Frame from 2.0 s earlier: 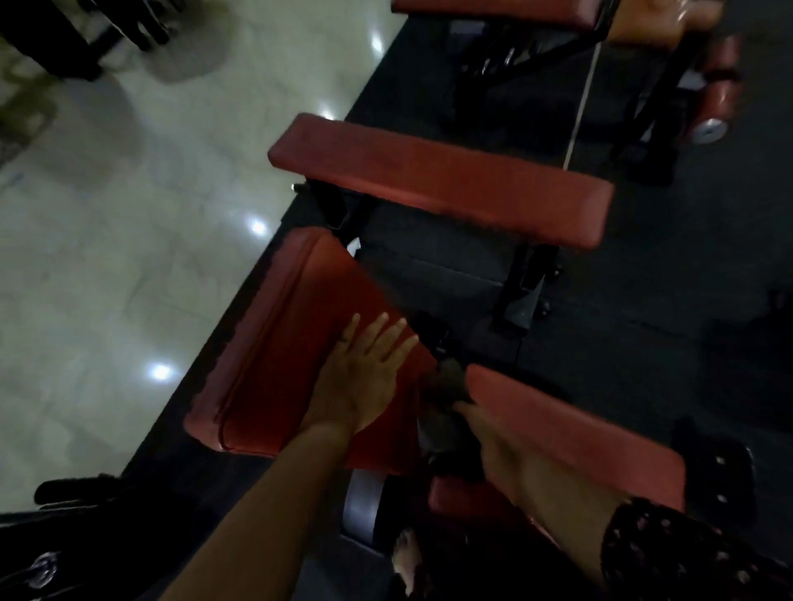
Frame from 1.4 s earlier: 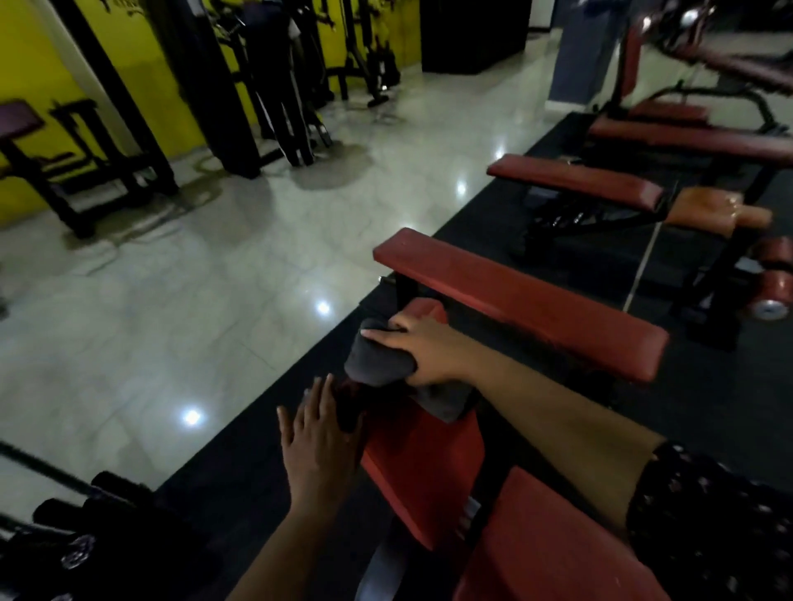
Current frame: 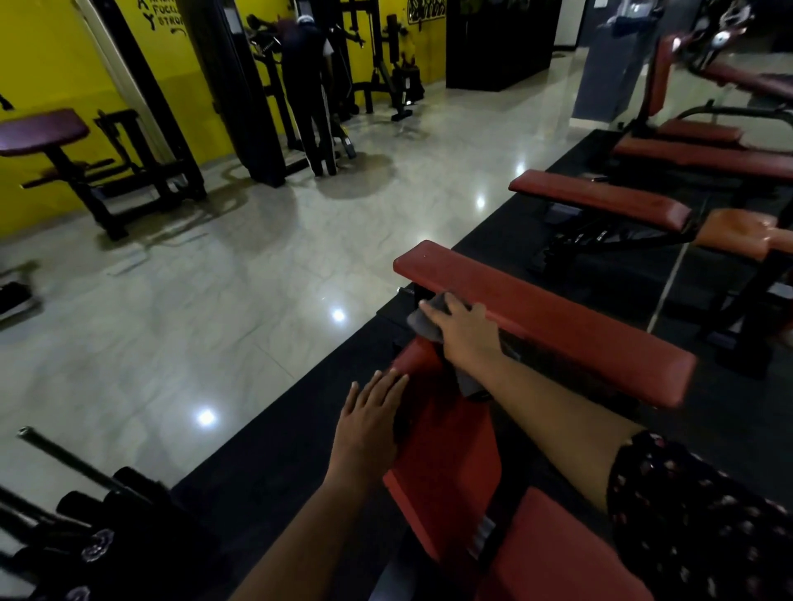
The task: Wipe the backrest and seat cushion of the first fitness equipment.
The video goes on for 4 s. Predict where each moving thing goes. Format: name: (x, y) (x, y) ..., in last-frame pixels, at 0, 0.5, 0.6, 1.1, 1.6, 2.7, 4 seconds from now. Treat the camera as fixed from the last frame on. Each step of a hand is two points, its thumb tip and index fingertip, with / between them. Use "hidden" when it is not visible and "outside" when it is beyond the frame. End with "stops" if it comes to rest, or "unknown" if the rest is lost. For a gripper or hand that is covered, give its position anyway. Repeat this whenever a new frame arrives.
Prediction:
dark grey cleaning cloth: (440, 328) (472, 343) (473, 334) (478, 378) (483, 387) (482, 401) (498, 453)
left hand: (403, 415)/(404, 368) (430, 401)/(426, 341) (433, 394)/(431, 334) (463, 354)/(453, 304) (460, 364)/(470, 336) (476, 388)/(485, 348) (461, 382)/(466, 362)
right hand: (448, 336)/(420, 299) (472, 340)/(463, 304) (468, 329)/(457, 293) (480, 386)/(474, 369) (484, 386)/(482, 360) (478, 410)/(486, 380) (498, 463)/(491, 443)

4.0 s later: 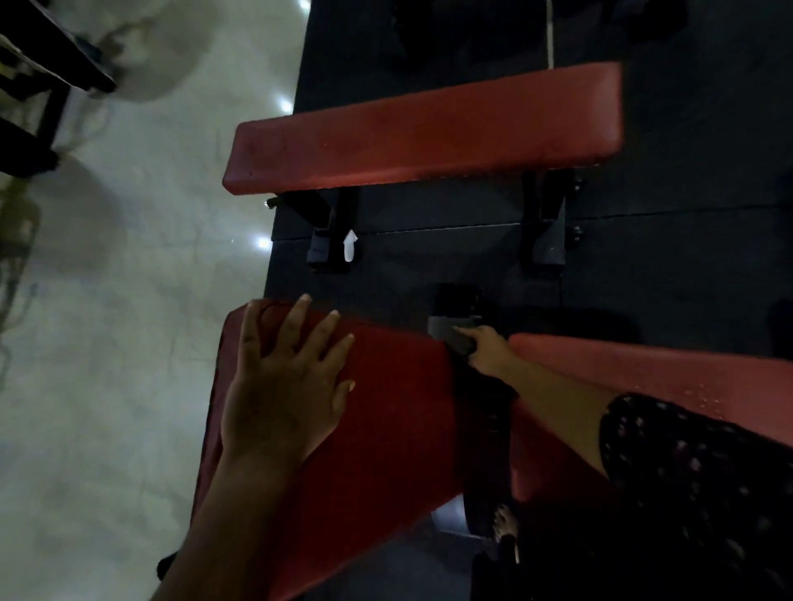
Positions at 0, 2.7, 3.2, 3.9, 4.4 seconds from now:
dark grey cleaning cloth: (458, 347) hidden hidden outside outside

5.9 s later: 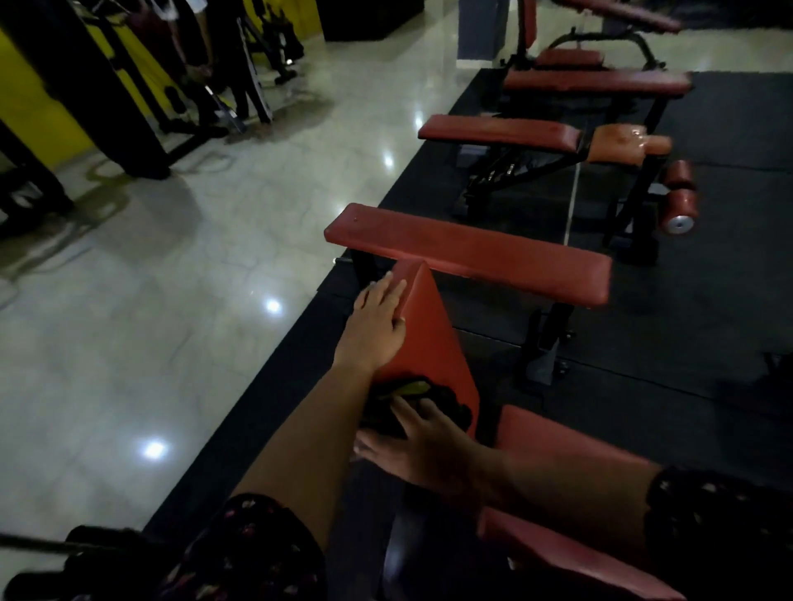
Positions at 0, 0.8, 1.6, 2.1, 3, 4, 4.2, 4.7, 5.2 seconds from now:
dark grey cleaning cloth: (409, 406) (352, 349) (383, 279) (406, 251) (446, 302) (694, 554) (709, 586) outside (586, 579)
left hand: (399, 316)/(402, 280) (400, 395)/(351, 392) (405, 400)/(370, 361) (402, 407)/(369, 360) (399, 391)/(398, 352) (530, 518)/(543, 480) (583, 564)/(589, 518) (560, 593)/(559, 543) (498, 523)/(506, 485)
right hand: (375, 453)/(357, 435) (397, 371)/(361, 382) (404, 319)/(364, 307) (423, 270)/(392, 254) (472, 344)/(439, 315) (712, 566)/(686, 524) outside/(694, 564) outside/(656, 591) outside/(571, 576)

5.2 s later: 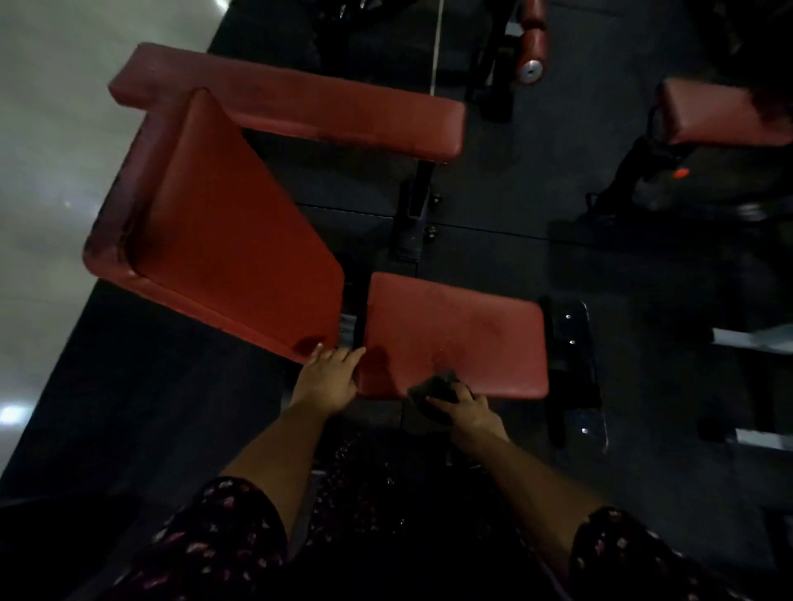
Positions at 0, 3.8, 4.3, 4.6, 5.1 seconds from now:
dark grey cleaning cloth: (434, 397) (398, 276) (407, 378) (421, 353) (423, 275)
left hand: (355, 375)/(362, 342) (354, 325)/(362, 287) (394, 313)/(389, 294) (391, 321)/(387, 304) (390, 319)/(388, 301)
right hand: (454, 424)/(423, 398) (404, 278)/(395, 263) (415, 415)/(400, 381) (421, 372)/(413, 344) (427, 288)/(425, 264)

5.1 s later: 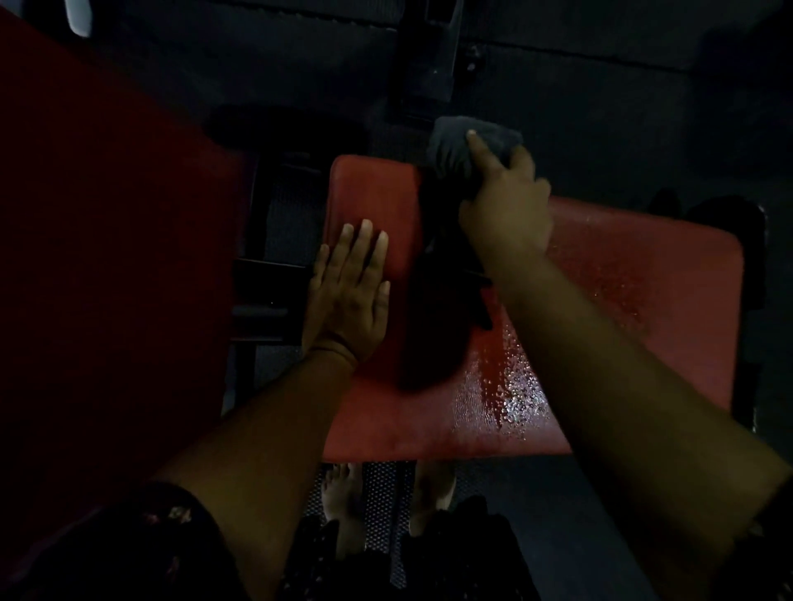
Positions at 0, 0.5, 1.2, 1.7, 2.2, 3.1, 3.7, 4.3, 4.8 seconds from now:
dark grey cleaning cloth: (467, 159) (445, 447) (478, 260) (503, 231) (511, 428) (541, 188) (555, 438) (594, 226) (619, 353)
left hand: (381, 276)/(375, 231) (379, 264)/(377, 219) (411, 260)/(416, 212) (411, 257)/(416, 212) (416, 262)/(415, 211) (421, 265)/(423, 214) (512, 264)/(530, 220) (515, 269)/(535, 227) (514, 267)/(538, 228)
right hand: (475, 197)/(475, 128) (416, 549)/(438, 442) (498, 256)/(495, 205) (520, 265)/(516, 200) (504, 489)/(527, 408) (531, 200)/(575, 157) (528, 470)/(564, 427) (589, 235)/(627, 189) (583, 382)/(638, 337)

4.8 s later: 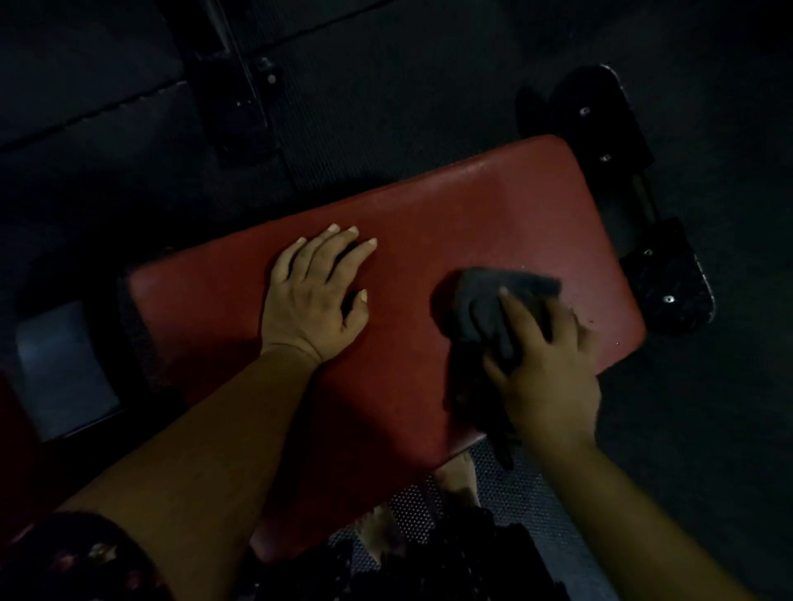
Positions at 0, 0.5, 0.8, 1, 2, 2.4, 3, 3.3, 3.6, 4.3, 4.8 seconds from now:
dark grey cleaning cloth: (498, 312) (503, 252) (462, 151) (499, 165) (545, 162) (570, 189) (621, 236) (389, 118) (440, 124) (532, 128) (562, 130)
right hand: (482, 356)/(506, 289) (493, 270)/(508, 213) (461, 159)/(478, 108) (500, 187)/(512, 128) (547, 171)/(564, 112) (574, 208)/(597, 159) (602, 254)/(647, 184) (391, 156)/(363, 108) (443, 166)/(410, 140) (513, 149)/(500, 114) (571, 146)/(553, 98)

